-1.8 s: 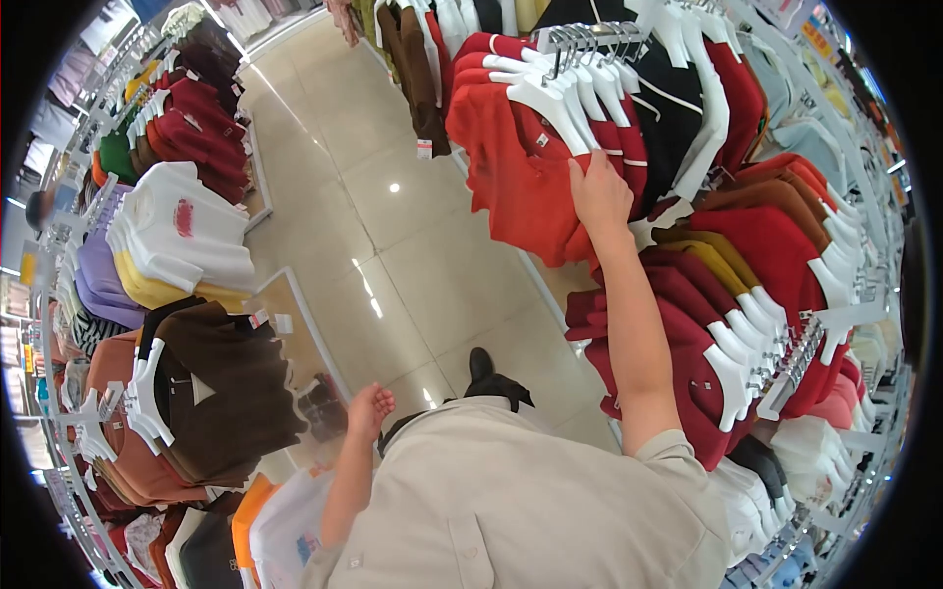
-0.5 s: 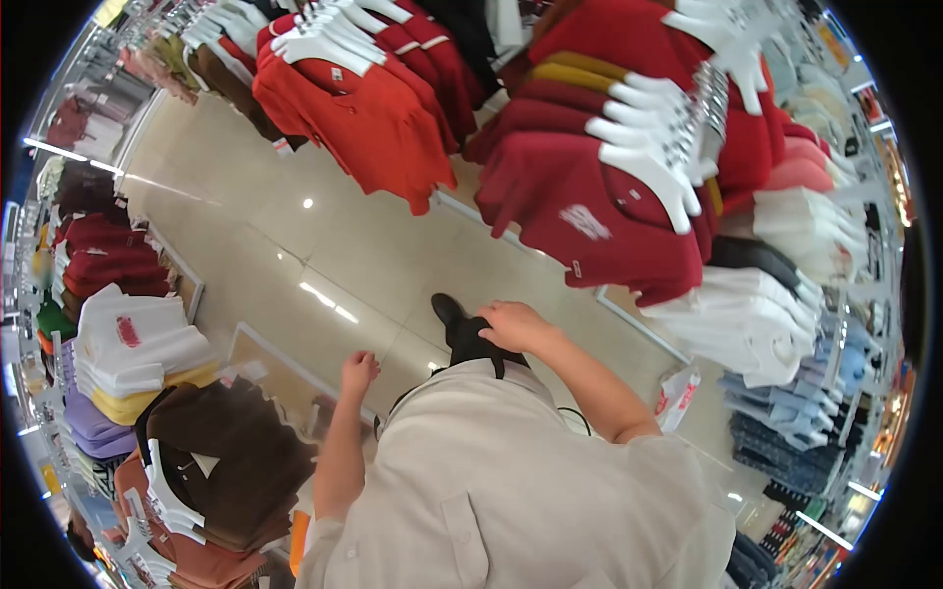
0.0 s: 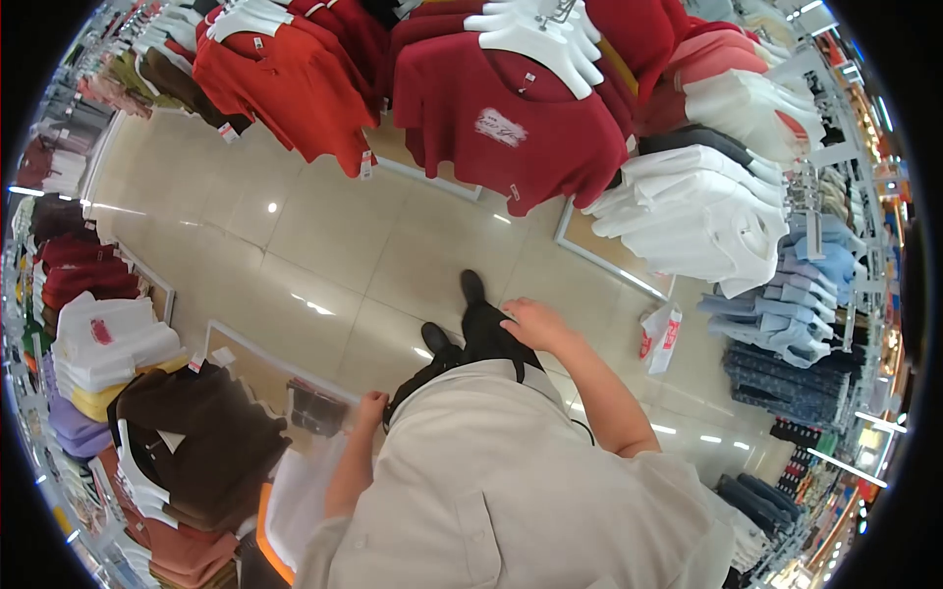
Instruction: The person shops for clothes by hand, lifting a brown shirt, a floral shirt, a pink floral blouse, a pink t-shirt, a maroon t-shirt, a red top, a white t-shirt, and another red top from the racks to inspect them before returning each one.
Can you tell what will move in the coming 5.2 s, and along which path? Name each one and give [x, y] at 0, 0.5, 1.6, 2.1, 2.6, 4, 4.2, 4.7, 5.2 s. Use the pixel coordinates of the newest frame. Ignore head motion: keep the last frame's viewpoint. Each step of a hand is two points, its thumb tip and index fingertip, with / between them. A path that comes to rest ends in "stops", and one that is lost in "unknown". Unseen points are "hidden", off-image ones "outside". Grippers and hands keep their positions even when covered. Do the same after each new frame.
white t-shirt on hanger: [695, 225] [695, 225] [695, 225] [695, 225] [695, 225] [695, 225] [698, 228] [725, 242] [732, 330]
left hand: [386, 394]/[386, 397] [420, 377]/[422, 379] [570, 434]/[569, 434] [587, 459]/[582, 459] [668, 392]/[661, 393] [746, 280]/[742, 270] [745, 228]/[749, 208] [771, 247]/[778, 232] [790, 360]/[788, 356]
right hand: [506, 326]/[506, 311] [574, 319]/[571, 307] [705, 352]/[703, 349] [712, 383]/[711, 378] [740, 363]/[737, 359] [792, 301]/[800, 285] [771, 267]/[782, 251] [795, 279]/[802, 267] [811, 338]/[816, 326]

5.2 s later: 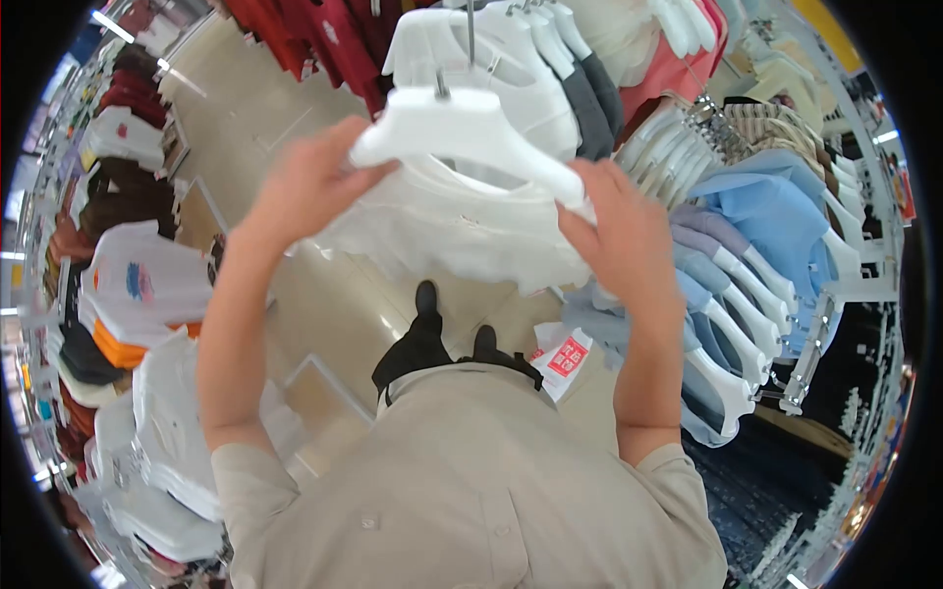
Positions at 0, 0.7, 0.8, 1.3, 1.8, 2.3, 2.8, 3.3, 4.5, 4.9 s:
white t-shirt on hanger: [460, 218] [344, 184] [327, 197] [317, 244] [306, 240] [302, 254] [329, 268] [437, 303] [653, 377] [665, 351]
left hand: [384, 164]/[368, 146] [163, 214]/[172, 178] [163, 220]/[172, 188] [164, 219]/[167, 208] [165, 225]/[167, 215] [159, 238]/[160, 229] [215, 300]/[213, 280] [406, 385]/[400, 362] [501, 427]/[514, 392] [381, 389]/[375, 374]
right hand: [568, 210]/[575, 174] [450, 277]/[429, 233] [432, 303]/[416, 267] [437, 327]/[424, 309] [430, 279]/[416, 292] [428, 285]/[420, 300] [446, 306]/[437, 314] [435, 412]/[426, 388] [720, 451]/[741, 438] [726, 428]/[744, 415]

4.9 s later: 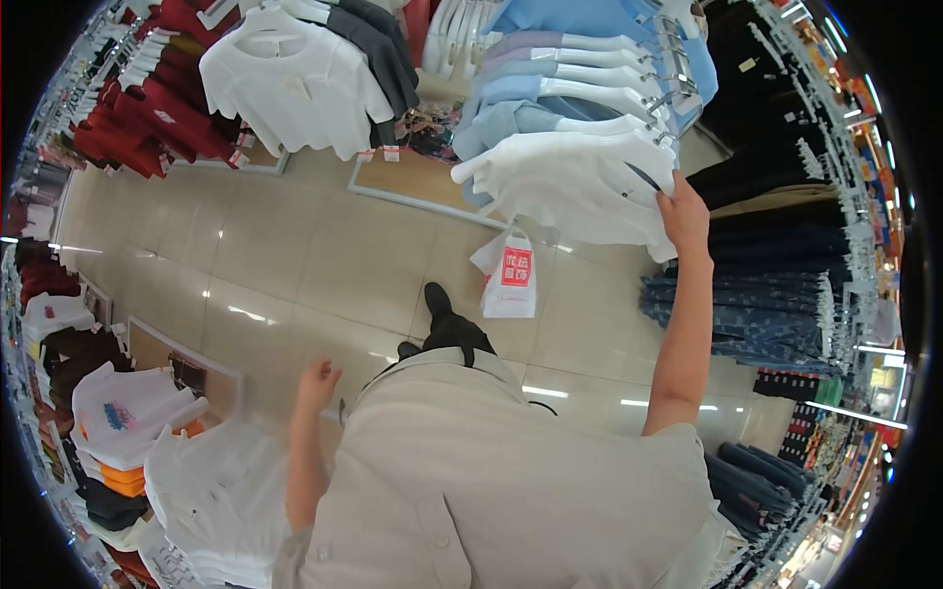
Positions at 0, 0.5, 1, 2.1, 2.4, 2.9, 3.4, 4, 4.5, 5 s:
left hand: [338, 369]/[329, 361] [333, 405]/[336, 407] [334, 395]/[336, 395] [308, 407]/[313, 408] [270, 377]/[277, 379] [235, 368]/[241, 369] [195, 343]/[202, 345] [170, 353]/[174, 354] [150, 338]/[155, 339] [106, 281]/[110, 283]
right hand: [666, 193]/[675, 172] [660, 184]/[671, 172] [427, 306]/[426, 297] [387, 285]/[395, 289] [333, 238]/[340, 243] [246, 221]/[254, 224] unknown

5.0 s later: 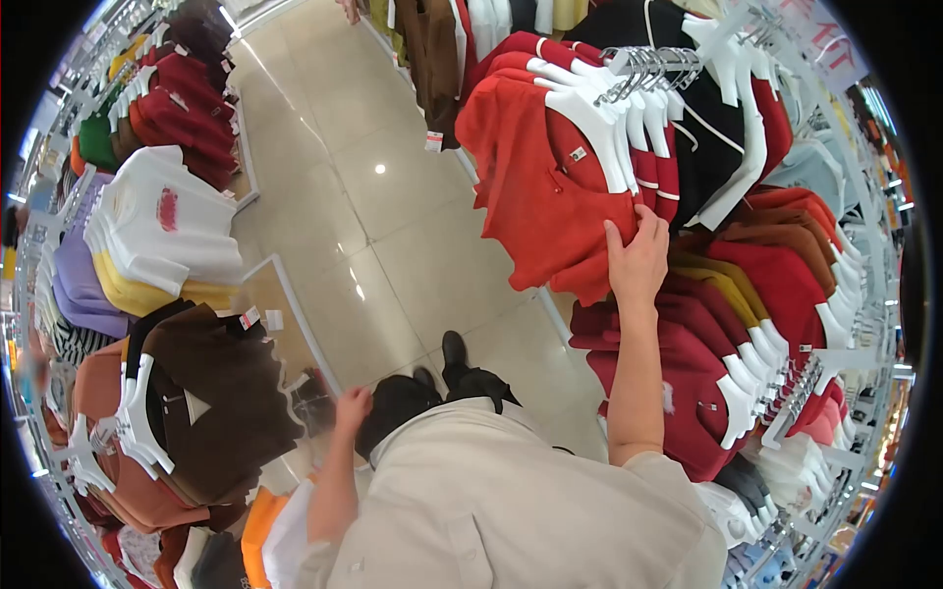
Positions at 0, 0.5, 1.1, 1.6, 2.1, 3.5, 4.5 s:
red short-sleeved top on hanger: [542, 191] [545, 185] [557, 195] [457, 253] [420, 271] [411, 297] [336, 180]
left hand: [366, 388]/[370, 395] [529, 103]/[534, 75] [520, 106]/[523, 85] [355, 229]/[358, 213] [306, 244]/[315, 238] [309, 279]/[322, 263] [266, 136]/[251, 107]
right hand: [614, 225]/[640, 207] [607, 214]/[632, 197] [628, 241]/[653, 225] [528, 313]/[541, 272] [534, 295]/[527, 288] [538, 296]/[568, 249] [396, 170]/[408, 144]

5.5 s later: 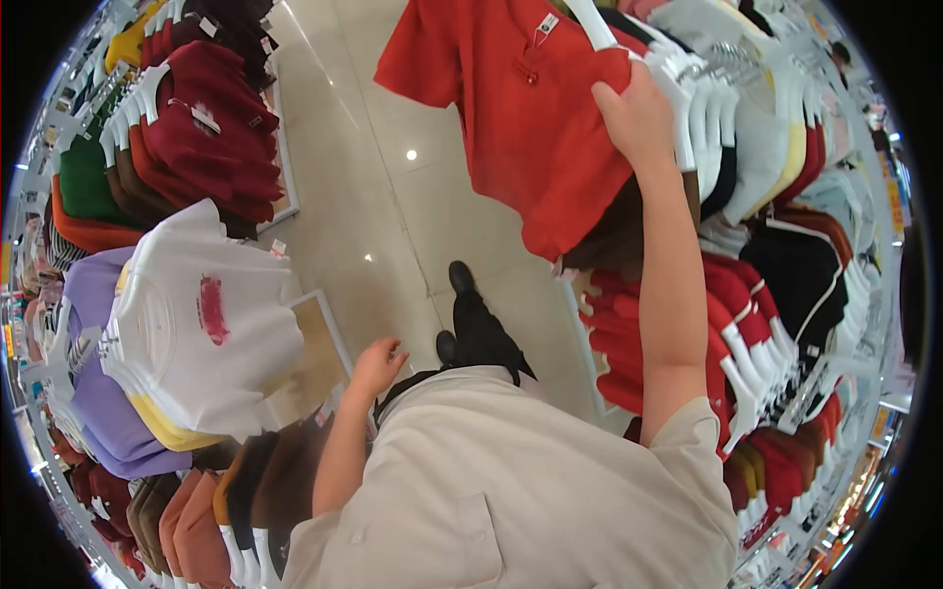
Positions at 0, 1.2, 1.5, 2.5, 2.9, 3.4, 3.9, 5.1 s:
red short-sleeved top on hanger: [523, 118] [487, 42] stops
brown collared shirt on hanger: [616, 236] [616, 236] [616, 236] [655, 168] [581, 173] [406, 248] [352, 235] [304, 218]
left hand: [406, 357]/[397, 345] [420, 274]/[412, 269] [465, 265]/[465, 254] [667, 61]/[676, 42] [603, 89]/[573, 60] [369, 188]/[373, 162] [285, 228]/[277, 220] [187, 181]/[205, 183]
right hand: [602, 84]/[623, 73] [482, 85]/[490, 69] [534, 289]/[544, 281] [714, 181]/[729, 177] [704, 187]/[719, 168] [550, 190]/[564, 155] [460, 250]/[465, 210] [485, 203]/[469, 212]

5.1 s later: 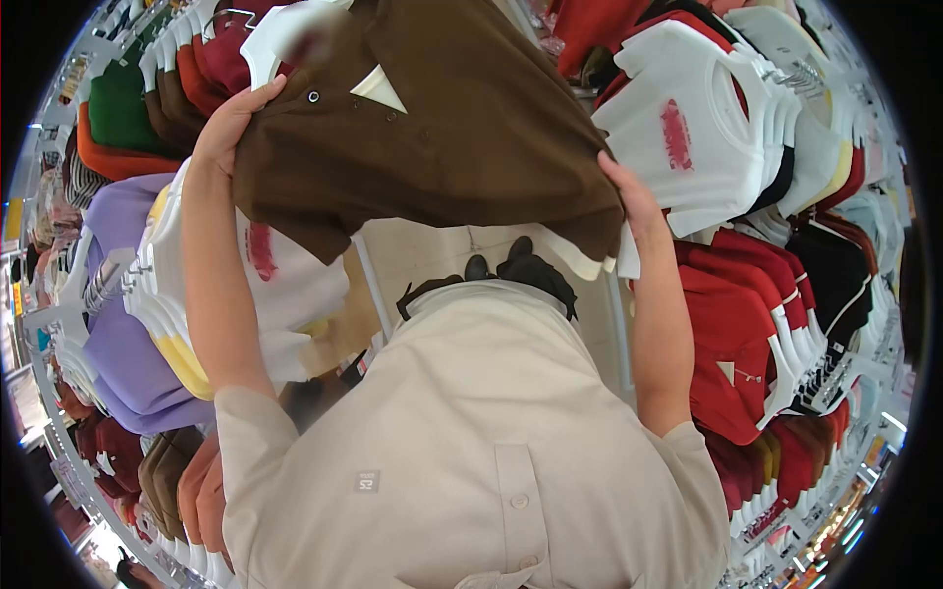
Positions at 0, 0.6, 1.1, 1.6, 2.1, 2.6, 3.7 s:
brown collared shirt on hanger: [427, 133] [396, 105] [401, 117] [466, 131] [518, 233] [489, 323] [390, 50]
left hand: [280, 77]/[298, 85] [249, 92]/[245, 92] [250, 77]/[245, 84] [380, 97]/[380, 79] [484, 262]/[480, 248] [501, 369]/[493, 352] outside
right hand: [601, 153]/[578, 160] [582, 164]/[587, 159] [586, 174]/[572, 167] [609, 235]/[616, 226] [601, 304]/[619, 268] [577, 330]/[589, 313] [494, 83]/[494, 78]

